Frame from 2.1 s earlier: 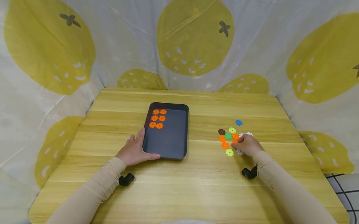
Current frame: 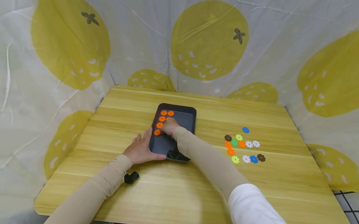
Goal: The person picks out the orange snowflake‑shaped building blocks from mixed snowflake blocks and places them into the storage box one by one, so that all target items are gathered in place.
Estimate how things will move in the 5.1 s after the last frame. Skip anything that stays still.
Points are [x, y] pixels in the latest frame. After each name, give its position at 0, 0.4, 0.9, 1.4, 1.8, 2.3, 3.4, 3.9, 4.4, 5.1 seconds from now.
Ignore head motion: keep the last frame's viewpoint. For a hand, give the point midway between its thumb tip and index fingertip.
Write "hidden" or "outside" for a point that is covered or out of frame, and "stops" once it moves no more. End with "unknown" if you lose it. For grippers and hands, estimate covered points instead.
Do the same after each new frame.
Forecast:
orange snowflake block: [242, 144] [242, 144] [242, 144] [242, 144] [242, 142] [242, 143] [174, 127] [166, 133] stops
right hand: [158, 132] [160, 129] [192, 123] [231, 138] [239, 144] [241, 144] [174, 127] [164, 133] [165, 132] [207, 129]

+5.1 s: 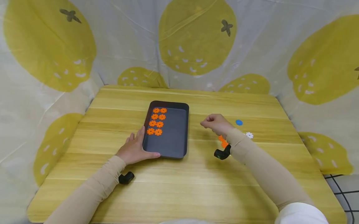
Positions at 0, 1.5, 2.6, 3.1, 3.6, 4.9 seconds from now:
orange snowflake block: [225, 144] [224, 141] [150, 140] stops
right hand: [199, 125] [222, 138] [148, 138] [148, 139] [163, 131] [219, 141]

